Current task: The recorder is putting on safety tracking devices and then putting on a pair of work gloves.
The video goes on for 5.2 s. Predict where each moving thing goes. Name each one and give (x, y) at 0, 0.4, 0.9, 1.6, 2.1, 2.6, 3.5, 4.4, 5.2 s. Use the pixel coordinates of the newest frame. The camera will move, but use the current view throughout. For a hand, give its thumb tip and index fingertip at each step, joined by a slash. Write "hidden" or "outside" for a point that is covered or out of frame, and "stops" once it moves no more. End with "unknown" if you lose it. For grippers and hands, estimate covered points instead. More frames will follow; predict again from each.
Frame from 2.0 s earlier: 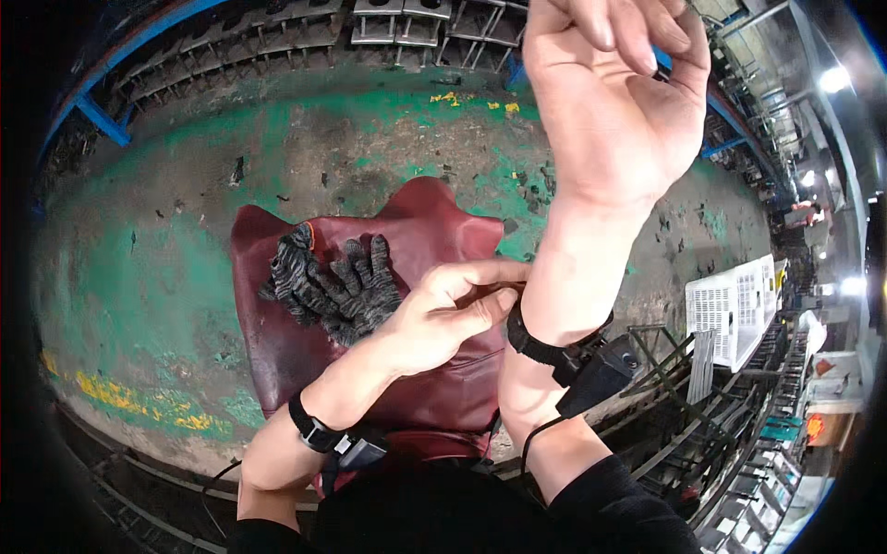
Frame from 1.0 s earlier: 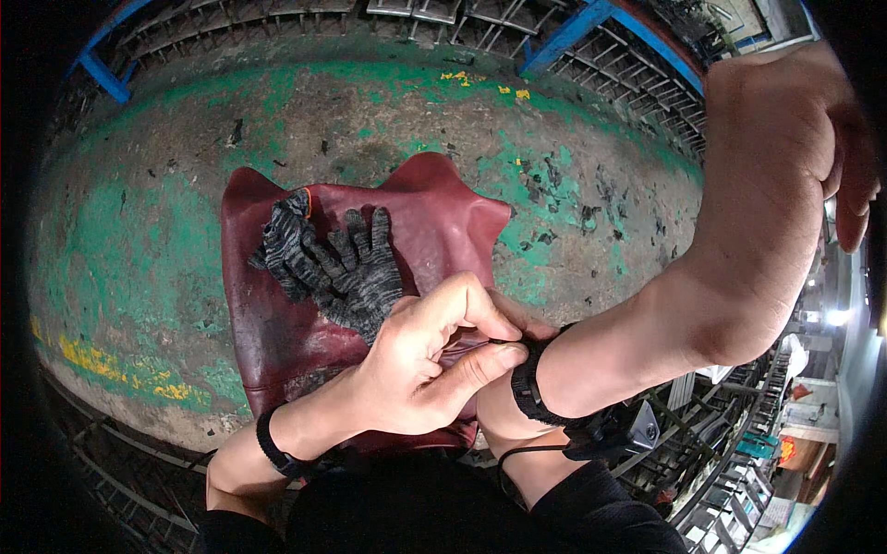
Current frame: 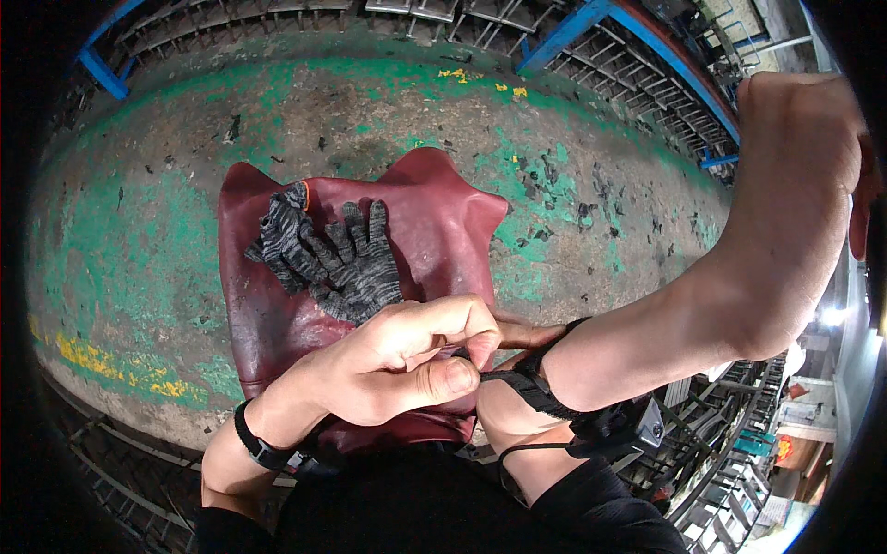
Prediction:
left hand: (478, 382)/(470, 372) (471, 383)/(471, 367) (480, 371)/(480, 346) (508, 366)/(509, 348) (502, 366)/(509, 348) (498, 327)/(484, 296) (316, 99)/(333, 85) (208, 45)/(208, 36) (149, 51)/(139, 55)

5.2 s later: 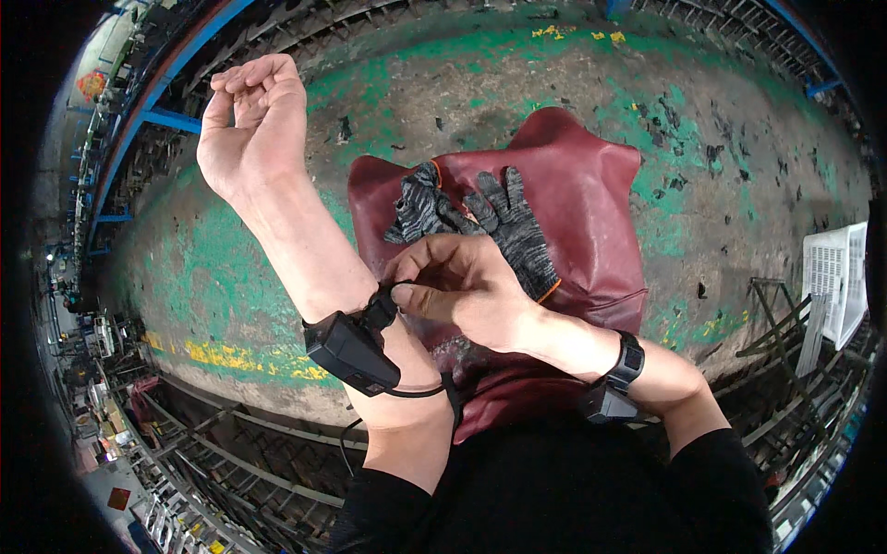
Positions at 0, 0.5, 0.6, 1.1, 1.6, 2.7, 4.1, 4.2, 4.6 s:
left hand: (223, 87)/(213, 93) (208, 93)/(199, 98) (204, 92)/(194, 97) (204, 86)/(195, 93) (214, 83)/(202, 82) (83, 118)/(87, 160) (342, 30)/(336, 27) (362, 38)/(352, 36) (424, 56)/(410, 49)
right hand: (400, 298)/(398, 290) (410, 319)/(404, 306) (406, 324)/(401, 309) (407, 329)/(400, 308) (407, 337)/(409, 311) (389, 345)/(377, 325) (435, 285)/(441, 277) (436, 305)/(448, 296) (420, 267)/(396, 226)

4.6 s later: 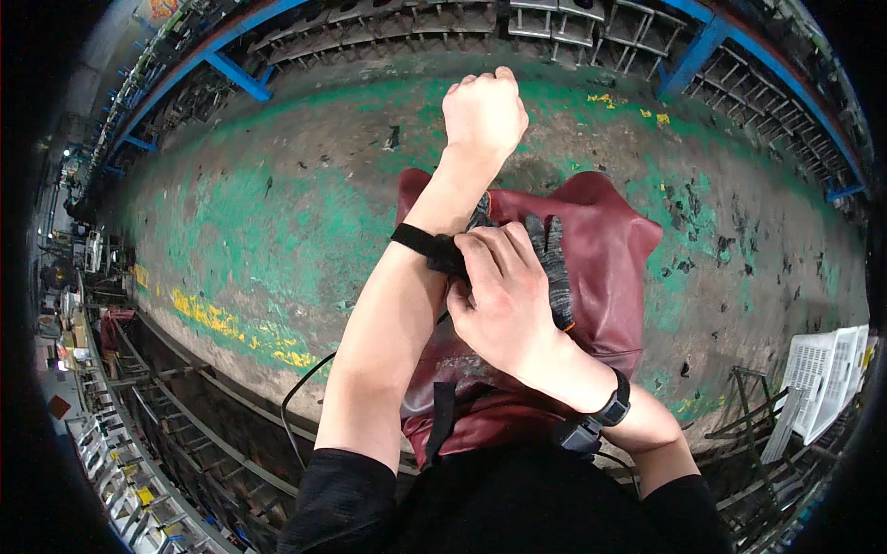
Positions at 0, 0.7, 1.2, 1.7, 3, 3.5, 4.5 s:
left hand: (507, 98)/(497, 88) (533, 137)/(532, 124) (536, 114)/(526, 108) (560, 168)/(557, 161) (535, 193)/(538, 180) (529, 191)/(533, 178) (522, 102)/(513, 92)
right hand: (466, 280)/(462, 238) (475, 272)/(490, 246) (470, 284)/(494, 262) (482, 288)/(507, 270) (502, 222)/(507, 205) (475, 217)/(483, 202) (470, 261)/(470, 222)

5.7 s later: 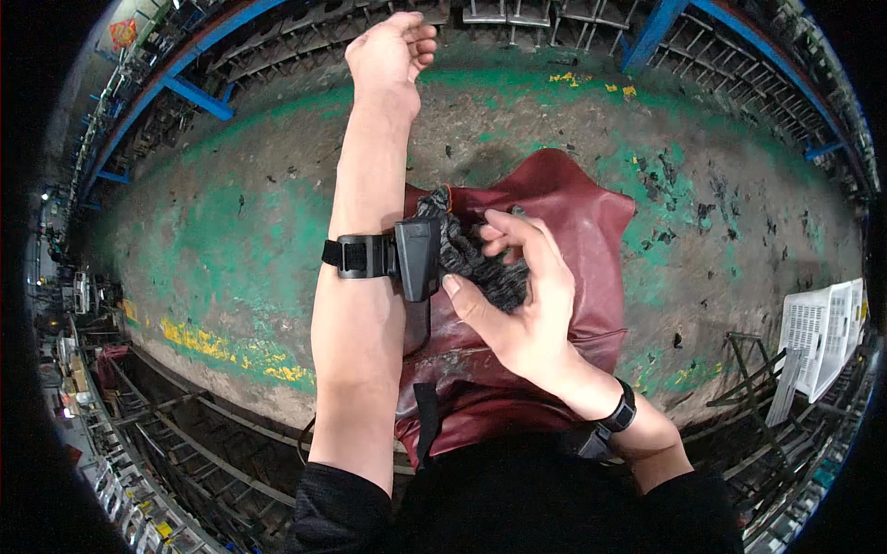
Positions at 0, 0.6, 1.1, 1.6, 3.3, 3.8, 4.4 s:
left hand: (415, 19)/(421, 21) outside outside outside (152, 33)/(141, 93) (146, 35)/(139, 80) (137, 74)/(131, 108)
right hand: (451, 281)/(478, 222) (403, 294)/(410, 280) (411, 307)/(428, 304) (396, 307)/(428, 299) (385, 339)/(393, 323) (394, 321)/(397, 313) (404, 343)/(417, 329)

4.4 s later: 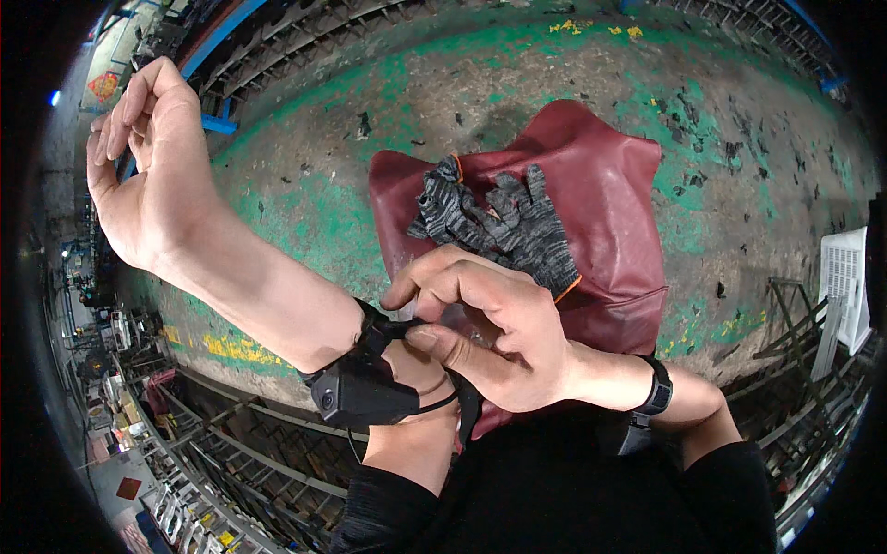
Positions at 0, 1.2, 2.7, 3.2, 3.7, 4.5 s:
left hand: (96, 134)/(99, 166) (94, 128)/(97, 136) unknown
right hand: (411, 340)/(425, 322) (418, 375)/(429, 356) (458, 398)/(463, 382) (423, 362)/(415, 342) (412, 380)/(412, 354) (420, 223)/(357, 271)

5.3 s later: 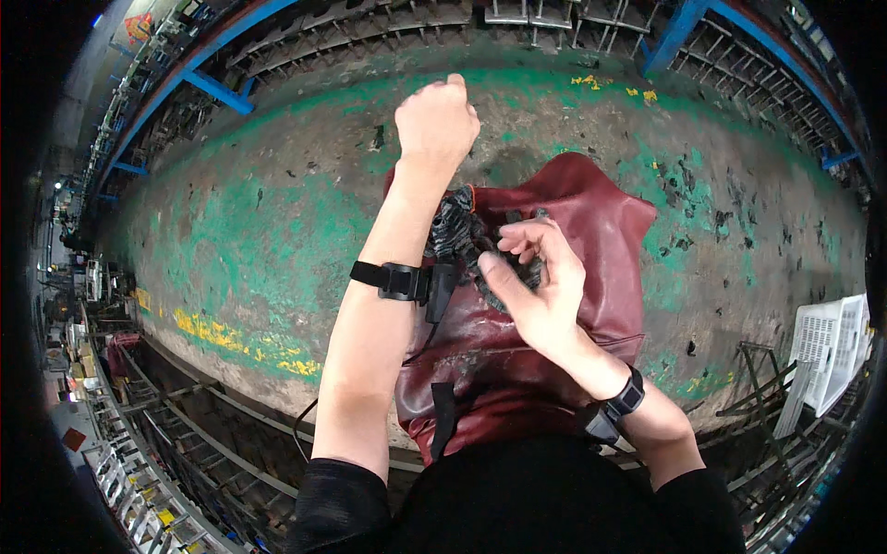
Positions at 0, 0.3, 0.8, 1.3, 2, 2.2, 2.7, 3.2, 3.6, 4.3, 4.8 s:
left hand: (459, 105)/(453, 99) (490, 125)/(481, 116) (480, 80)/(469, 76) (513, 121)/(508, 107) (504, 103)/(495, 96) (511, 107)/(501, 99) (500, 59)/(489, 56) (482, 47)/(469, 42) (468, 95)/(464, 92) (630, 310)/(656, 287) (646, 262)/(656, 245)
right hand: (487, 256)/(502, 230) (445, 296)/(442, 258) (457, 274)/(456, 257) (474, 260)/(469, 261) (474, 254)/(469, 259) (476, 242)/(471, 249) (462, 249)/(460, 255) (449, 253)/(447, 254) (573, 148)/(555, 173) (480, 187)/(494, 184) unknown

